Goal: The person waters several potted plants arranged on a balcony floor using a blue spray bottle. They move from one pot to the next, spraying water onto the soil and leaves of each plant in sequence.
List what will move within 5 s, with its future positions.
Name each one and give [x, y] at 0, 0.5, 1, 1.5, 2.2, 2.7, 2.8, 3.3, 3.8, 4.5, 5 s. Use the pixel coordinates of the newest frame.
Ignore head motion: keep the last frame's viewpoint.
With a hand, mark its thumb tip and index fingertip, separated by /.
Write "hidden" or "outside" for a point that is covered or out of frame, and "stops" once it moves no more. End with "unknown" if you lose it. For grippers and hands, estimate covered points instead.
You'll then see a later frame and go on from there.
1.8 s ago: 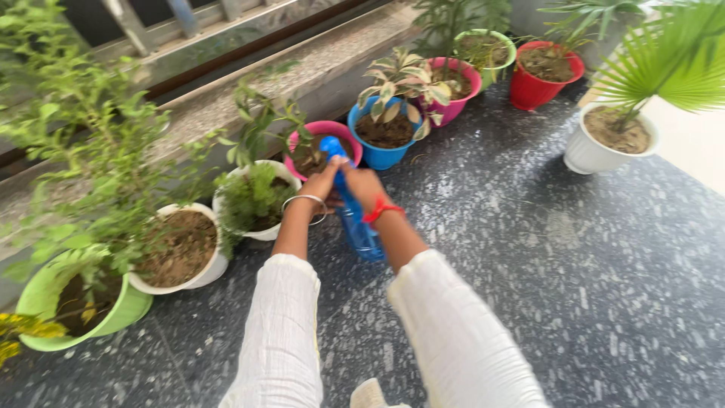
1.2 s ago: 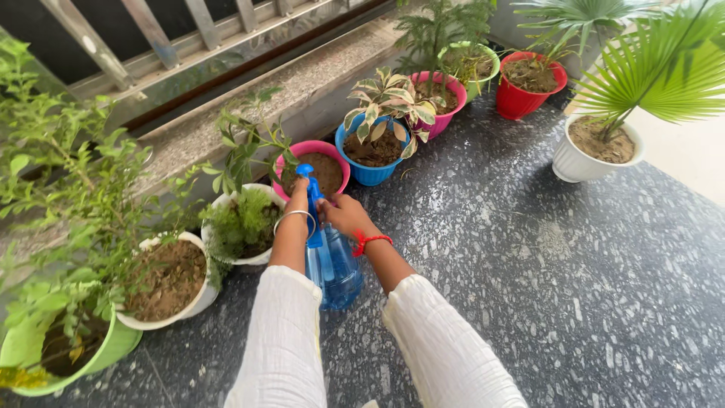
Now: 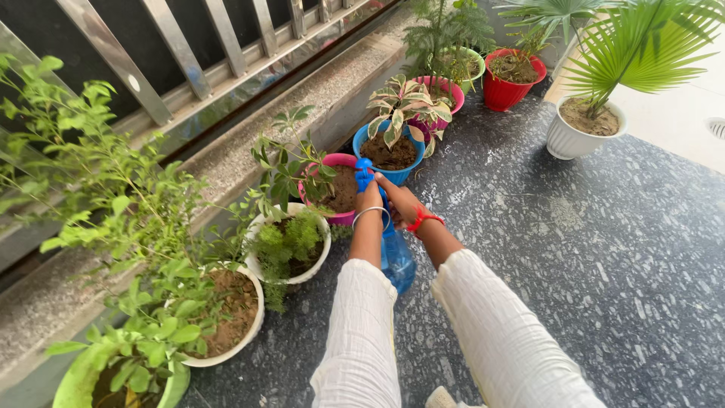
blue spray bottle: [385, 232] [396, 226] [396, 216] [409, 224] [407, 223] [406, 221] [406, 220] [409, 215] [410, 196] [407, 199] [398, 206]
left hand: [373, 177]/[382, 191] [370, 170]/[381, 183] [385, 166]/[394, 178] [386, 171]/[395, 185] [384, 170]/[395, 179] [381, 168]/[393, 180] [382, 168]/[393, 179] [381, 161]/[390, 169] [390, 152]/[404, 163] [381, 157]/[400, 168] [365, 158]/[385, 166]
right hand: [381, 173]/[385, 204] [385, 176]/[391, 198] [392, 193]/[387, 193] [396, 202]/[397, 201] [396, 201]/[395, 196] [394, 203]/[394, 193] [394, 201]/[394, 189] [400, 201]/[402, 195] [402, 197]/[398, 183] [404, 204]/[404, 190] [400, 208]/[399, 202]

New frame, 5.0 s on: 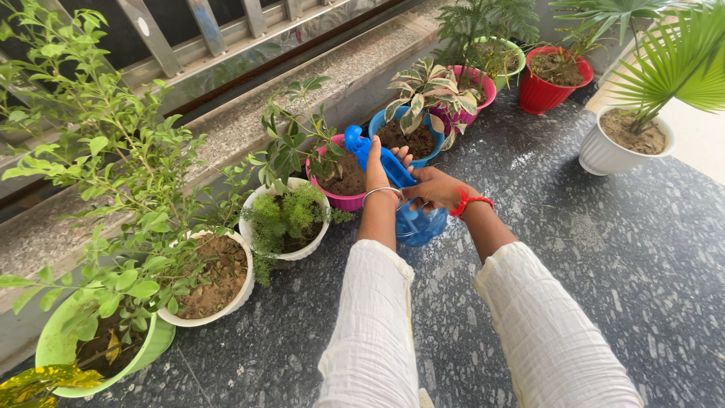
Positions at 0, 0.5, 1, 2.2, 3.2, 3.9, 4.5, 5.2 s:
blue spray bottle: [400, 193] [404, 208] [409, 209] [399, 214] [400, 210] [404, 211] [400, 204] [401, 211]
left hand: [373, 137]/[394, 149] [384, 150]/[395, 160] [380, 149]/[395, 163] [371, 156]/[387, 167] [369, 148]/[391, 163] [373, 147]/[393, 161] [378, 145]/[393, 159] [368, 155]/[385, 164]
right hand: [401, 194]/[401, 188] [402, 197]/[406, 195] [403, 197]/[408, 200] [399, 212]/[408, 205] [403, 210]/[410, 203] [408, 211]/[417, 203] [401, 207]/[412, 201] [401, 207]/[408, 202]

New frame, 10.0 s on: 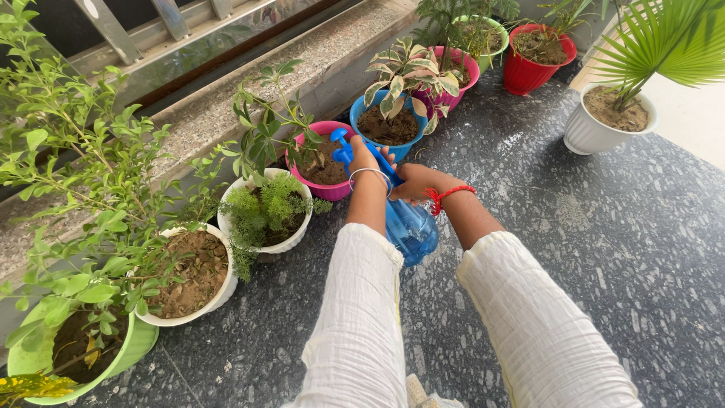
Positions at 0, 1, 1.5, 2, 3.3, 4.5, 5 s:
blue spray bottle: [391, 201] [392, 200] [396, 204] [390, 193] [410, 174] [419, 190] [419, 187]
left hand: [356, 135]/[377, 149] [357, 135]/[378, 148] [358, 134]/[381, 148] [374, 132]/[390, 147] [439, 177]/[427, 174] [414, 193]/[414, 193] [422, 182]/[404, 163]
right hand: [392, 198]/[402, 193] [393, 197]/[403, 192] [396, 198]/[405, 194] [396, 205]/[412, 199] [428, 142]/[424, 153] [427, 137]/[420, 150] [418, 145]/[415, 155]

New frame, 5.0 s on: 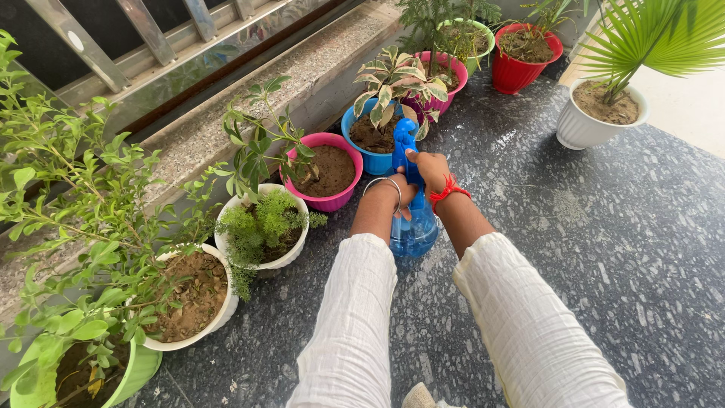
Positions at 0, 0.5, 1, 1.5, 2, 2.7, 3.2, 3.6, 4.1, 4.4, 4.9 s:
left hand: [415, 188]/[396, 170] [413, 191]/[403, 193] [412, 188]/[404, 195] [415, 187]/[406, 194] [417, 187]/[406, 187] [416, 186]/[398, 167] [423, 191]/[411, 198] [418, 190]/[407, 201] [417, 192]/[407, 211] [416, 191]/[407, 208] [415, 191]/[407, 204]
right hand: [408, 151]/[406, 162] [406, 149]/[410, 162] [412, 139]/[411, 156] [409, 148]/[416, 157] [416, 136]/[419, 154] [411, 141]/[408, 154] [411, 141]/[411, 159] [409, 140]/[412, 158] [404, 147]/[410, 162] [401, 142]/[403, 162] [401, 150]/[402, 163]

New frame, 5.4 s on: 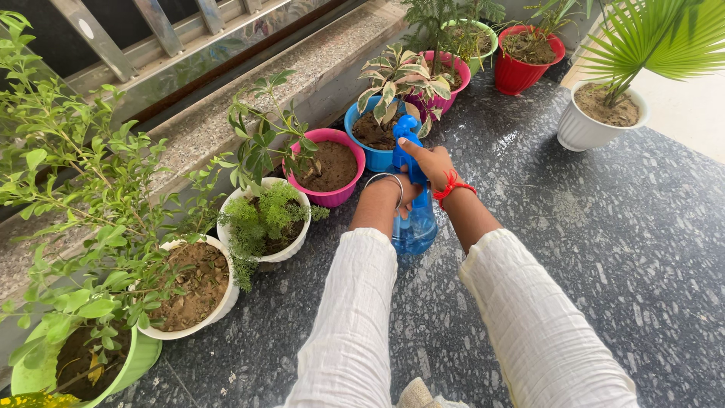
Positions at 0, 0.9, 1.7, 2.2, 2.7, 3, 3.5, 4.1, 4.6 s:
right hand: [402, 141]/[412, 160] [406, 143]/[405, 160] [402, 144]/[401, 154] [412, 138]/[408, 151] [408, 140]/[405, 153] [417, 128]/[414, 152] [406, 140]/[407, 155] stops

